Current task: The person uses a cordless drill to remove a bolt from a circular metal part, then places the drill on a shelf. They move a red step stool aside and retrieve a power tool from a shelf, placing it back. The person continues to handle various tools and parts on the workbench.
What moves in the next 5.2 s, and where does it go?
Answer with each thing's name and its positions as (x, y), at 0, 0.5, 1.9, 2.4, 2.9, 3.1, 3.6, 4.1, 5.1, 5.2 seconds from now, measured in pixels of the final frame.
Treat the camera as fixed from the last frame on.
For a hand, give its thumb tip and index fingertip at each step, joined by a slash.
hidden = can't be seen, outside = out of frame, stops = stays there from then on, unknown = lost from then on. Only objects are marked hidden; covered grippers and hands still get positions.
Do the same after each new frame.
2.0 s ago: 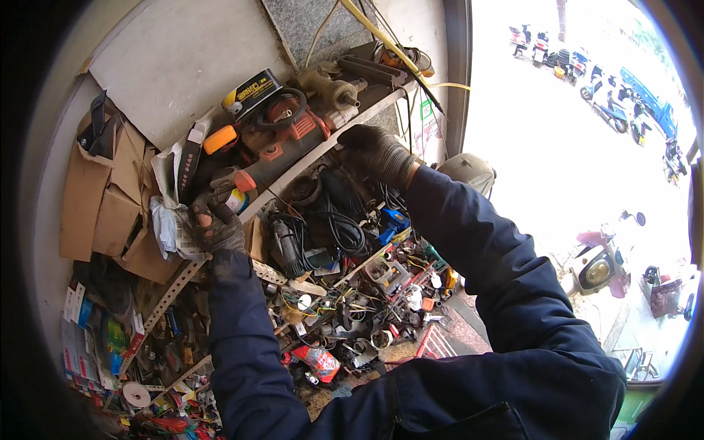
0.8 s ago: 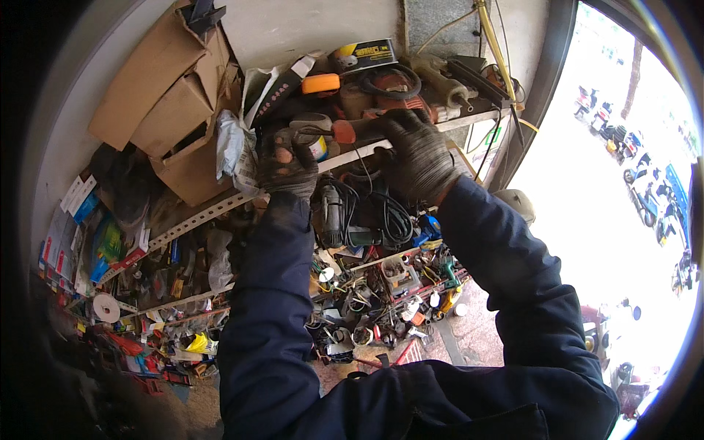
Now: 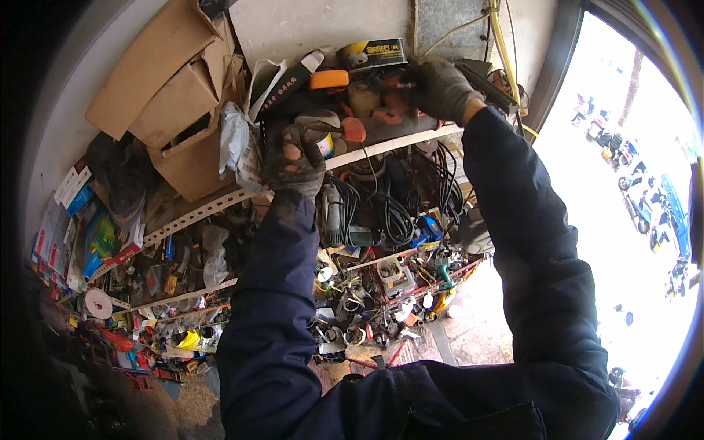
coiled black hose: (396, 81) (443, 40) (428, 60) stops
torn black and white packaging: (283, 87) (283, 87) (283, 87) (283, 87) (270, 91) (301, 27) (365, 40) (368, 47) stops
left hand: (314, 137)/(297, 127) (311, 136)/(299, 129) (315, 137)/(300, 130) (309, 143)/(294, 131) (286, 143)/(291, 133) (304, 146)/(294, 135) (313, 141)/(302, 131) (313, 139)/(305, 132) (323, 146)/(313, 127) (322, 145)/(314, 129)
right hand: (401, 88)/(405, 75) (467, 35)/(469, 27) (436, 66)/(444, 60) (297, 90)/(277, 49) (294, 84)/(288, 65) (334, 26)/(328, 10) (392, 49)/(387, 22) (391, 85)/(393, 60) (404, 306)/(406, 297) (409, 319)/(411, 311)

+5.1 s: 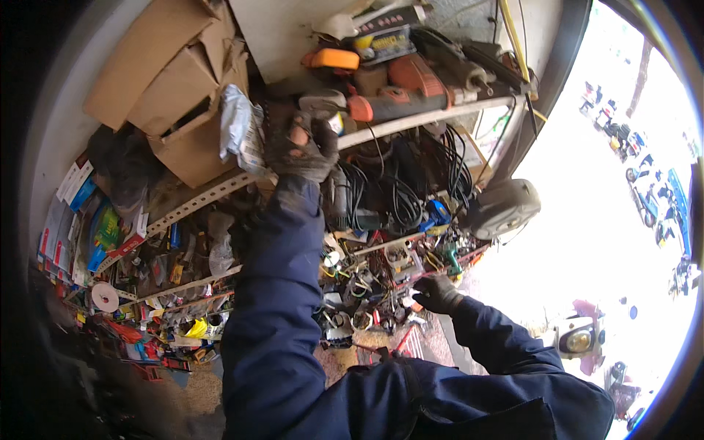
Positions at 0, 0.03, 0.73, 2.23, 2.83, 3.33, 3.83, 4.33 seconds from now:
small white can with yellow and blue label: (334, 122) (334, 122) (334, 122) (287, 103) (317, 119) (341, 120) (333, 123) (333, 123)
left hand: (328, 127)/(318, 108) (328, 126)/(319, 110) (294, 112)/(289, 105) (271, 105)/(260, 98) (315, 112)/(296, 100) (336, 120)/(320, 99) (342, 172)/(327, 137) (326, 193)/(316, 170)
right hand: (412, 292)/(414, 282) (416, 305)/(418, 297) (451, 369)/(455, 366) (458, 369)/(461, 368) (460, 369)/(463, 369) (460, 372)/(463, 371) (462, 374)/(465, 374) (464, 382)/(466, 382)

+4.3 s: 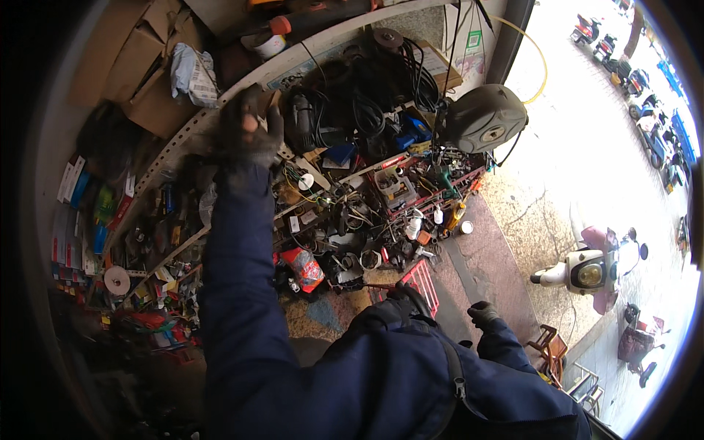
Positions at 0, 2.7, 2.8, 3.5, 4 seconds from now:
black power tool with coiled cord: (365, 103) (374, 111) (377, 108) (369, 119) (371, 114)
left hand: (276, 111)/(263, 92) (235, 102)/(214, 122) (236, 101)/(214, 121) (232, 104)/(210, 128) (226, 106)/(214, 130)
right hand: (467, 310)/(470, 311) (392, 129)/(380, 128) (394, 129)/(382, 127) (373, 130)/(372, 126) (414, 121)/(418, 123)

